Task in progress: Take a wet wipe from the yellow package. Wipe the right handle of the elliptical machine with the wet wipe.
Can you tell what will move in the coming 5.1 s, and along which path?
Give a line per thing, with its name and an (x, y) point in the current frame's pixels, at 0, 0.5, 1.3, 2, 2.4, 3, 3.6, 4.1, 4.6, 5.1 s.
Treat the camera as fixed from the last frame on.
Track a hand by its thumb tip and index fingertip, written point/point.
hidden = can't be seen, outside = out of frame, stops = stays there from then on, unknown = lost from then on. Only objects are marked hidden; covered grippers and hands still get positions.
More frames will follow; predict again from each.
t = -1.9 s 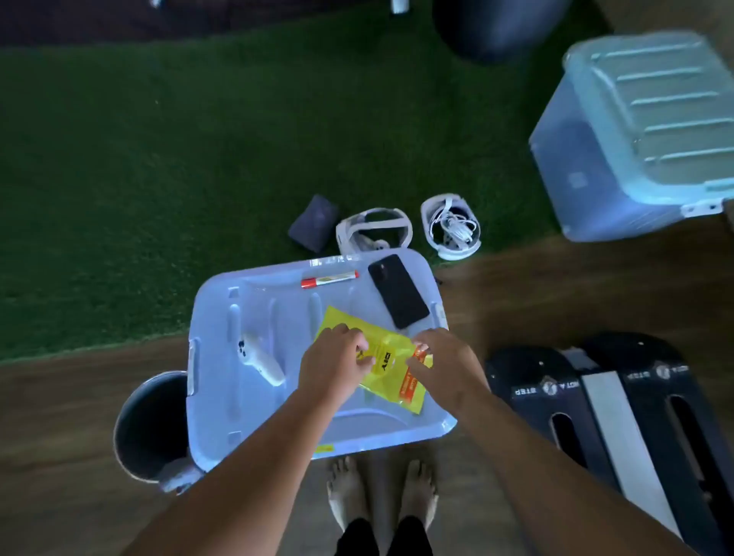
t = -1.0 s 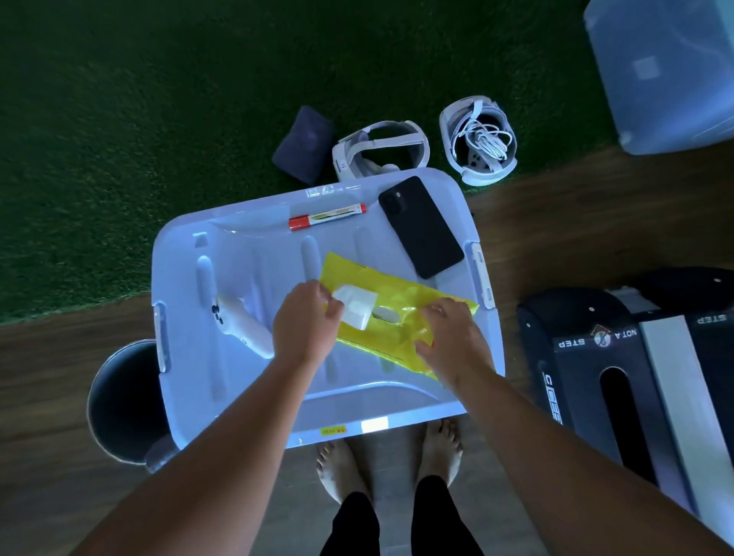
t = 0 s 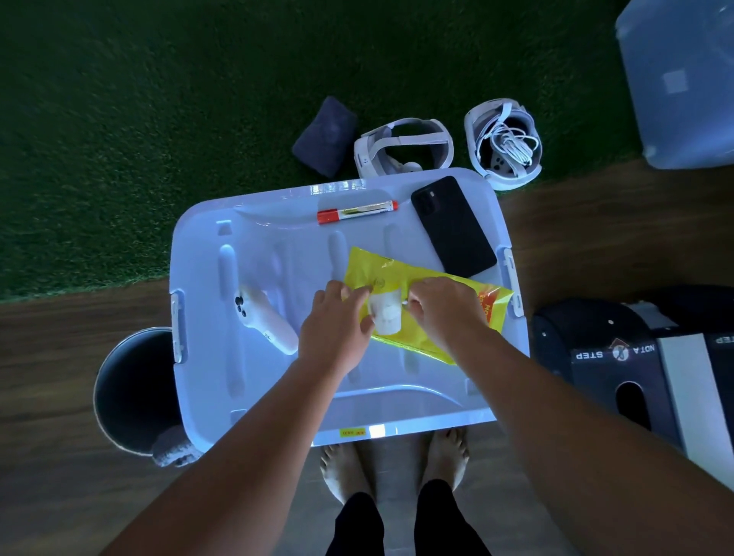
yellow wet wipe package: (420, 305) (420, 309) (418, 310) (416, 308) (418, 309) (569, 397) (569, 397) hidden hidden hidden
white wet wipe: hidden (414, 306) (454, 314) (465, 322) (462, 314) outside hidden hidden hidden hidden
left hand: (370, 317)/(367, 288) (378, 318)/(369, 286) (385, 319)/(373, 290) (438, 340)/(435, 317) (441, 344)/(441, 310) (597, 298)/(565, 264) unknown
right hand: (410, 295)/(414, 300) (429, 308)/(433, 308) (474, 331)/(463, 297) (465, 321)/(462, 308) (477, 315)/(463, 303) outside unknown

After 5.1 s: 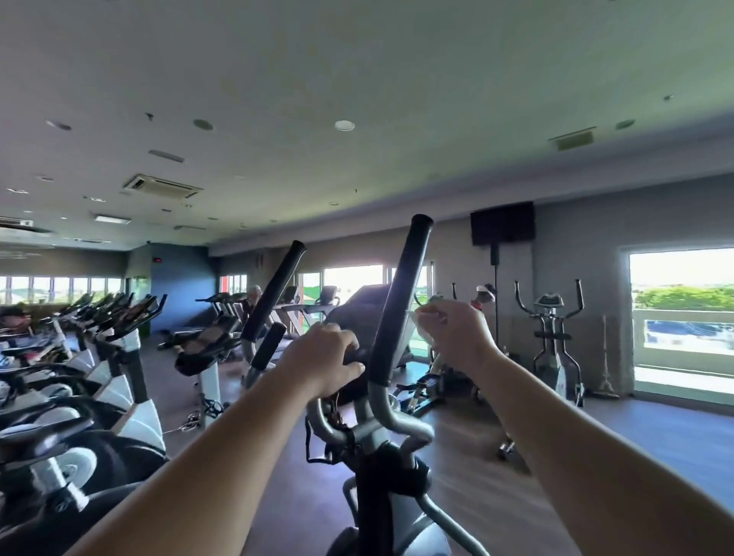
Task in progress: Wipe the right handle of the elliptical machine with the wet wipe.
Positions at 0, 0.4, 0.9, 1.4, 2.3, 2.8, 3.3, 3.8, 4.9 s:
white wet wipe: (420, 324) (423, 234) (412, 244) (409, 242) (399, 240) (392, 248) (390, 262) (394, 269) (389, 256)
left hand: (364, 365)/(356, 344) (385, 282)/(384, 254) (401, 273)/(401, 251) (401, 274)/(400, 252) (398, 278)/(398, 257) (392, 289)/(395, 268) (389, 294)/(395, 275) (389, 302)/(392, 284) (384, 315)/(385, 292)
right hand: (421, 316)/(416, 320) (425, 233)/(425, 235) (421, 247)/(413, 247) (419, 244)/(411, 242) (406, 240)/(405, 236) (398, 245)/(396, 245) (399, 260)/(397, 258) (404, 269)/(398, 265) (394, 254)/(401, 255)

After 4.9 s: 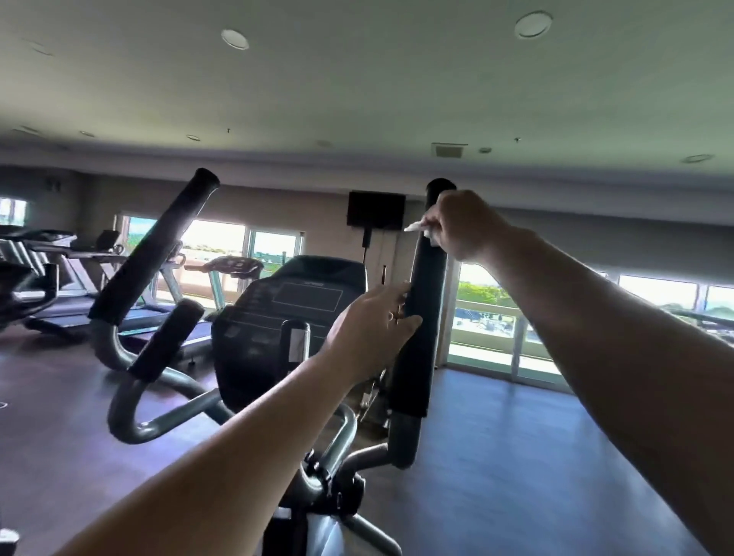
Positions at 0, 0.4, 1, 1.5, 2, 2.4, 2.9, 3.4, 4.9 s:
white wet wipe: (415, 227) (411, 235) (397, 281) (396, 289) (419, 275) (432, 289) (438, 276) (430, 282) (412, 361)
left hand: (416, 315)/(409, 280) (415, 322)/(407, 284) (410, 338)/(405, 303) (408, 341)/(404, 308) (411, 352)/(408, 314) (417, 356)/(410, 320) (413, 368)/(408, 327) (412, 375)/(406, 326) (400, 407)/(402, 358)
right hand: (428, 226)/(429, 229) (431, 234)/(426, 234) (411, 277)/(404, 280) (407, 281)/(403, 286) (436, 284)/(426, 279) (439, 304)/(431, 298) (446, 287)/(436, 276) (438, 285)/(433, 276) (419, 364)/(406, 365)

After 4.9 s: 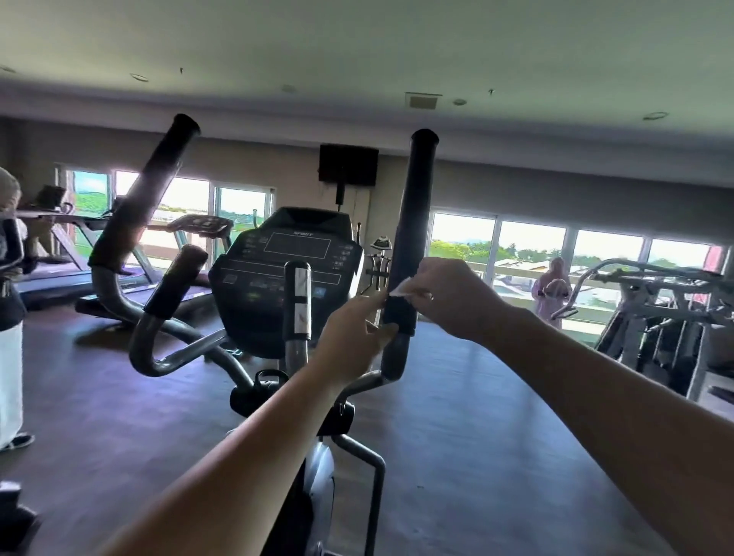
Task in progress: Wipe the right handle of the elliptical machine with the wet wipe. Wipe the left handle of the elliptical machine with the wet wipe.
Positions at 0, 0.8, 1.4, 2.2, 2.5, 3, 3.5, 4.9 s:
white wet wipe: (403, 289) (413, 301) (381, 317) (415, 313) (507, 338) (614, 331) (546, 296) (436, 161)
left hand: (392, 328)/(393, 289) (393, 339)/(393, 306) (388, 359)/(384, 323) (395, 359)/(382, 338) (427, 387)/(402, 390) (566, 396)/(529, 393) (524, 338)/(502, 336) (441, 193)/(442, 160)
right hand: (409, 291)/(397, 293) (415, 307)/(403, 303) (390, 326)/(387, 328) (413, 311)/(414, 312) (500, 336)/(506, 343) (608, 331)/(617, 333) (545, 290)/(543, 292) (438, 164)/(435, 156)

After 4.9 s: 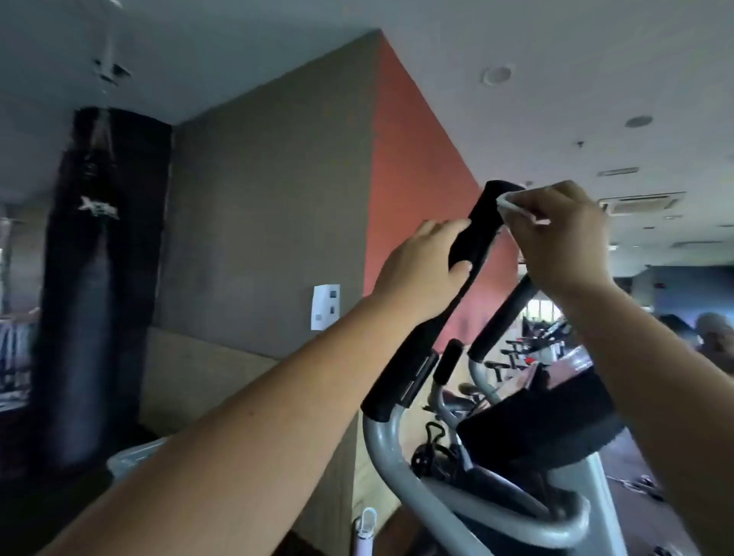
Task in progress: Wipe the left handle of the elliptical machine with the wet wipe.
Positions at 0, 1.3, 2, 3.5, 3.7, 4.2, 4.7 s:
white wet wipe: (513, 205) (514, 203) (497, 247) (457, 280) (443, 317) (458, 296) (427, 314)
left hand: (464, 260)/(467, 217) (460, 280)/(463, 227) (450, 296)/(454, 244) (416, 328)/(419, 285) (403, 345)/(410, 303) (397, 350)/(404, 310) (385, 364)/(399, 326)
right hand: (512, 209)/(509, 201) (523, 218)/(514, 207) (504, 257)/(499, 249) (467, 295)/(460, 280) (450, 327)/(445, 313) (462, 305)/(459, 306) (436, 330)/(427, 317)

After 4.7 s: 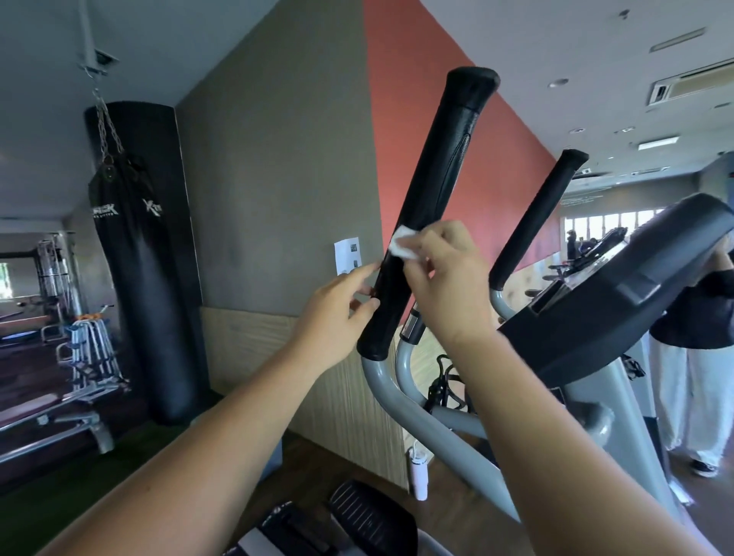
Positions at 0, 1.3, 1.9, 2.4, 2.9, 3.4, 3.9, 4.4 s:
white wet wipe: (404, 243) (467, 200) (502, 117) (483, 161) (473, 200) (471, 201) (464, 214) (434, 274)
left hand: (375, 303)/(383, 262) (397, 271)/(387, 241) (459, 189)/(441, 133) (439, 206)/(434, 118) (437, 207)/(450, 116) (415, 250)/(427, 168) (410, 269)/(406, 203) (397, 297)/(391, 234)
right hand: (417, 259)/(404, 246) (466, 207)/(468, 210) (500, 129)/(506, 120) (484, 167)/(480, 162) (474, 200)/(474, 203) (471, 199)/(473, 203) (463, 214)/(468, 213) (434, 277)/(430, 272)

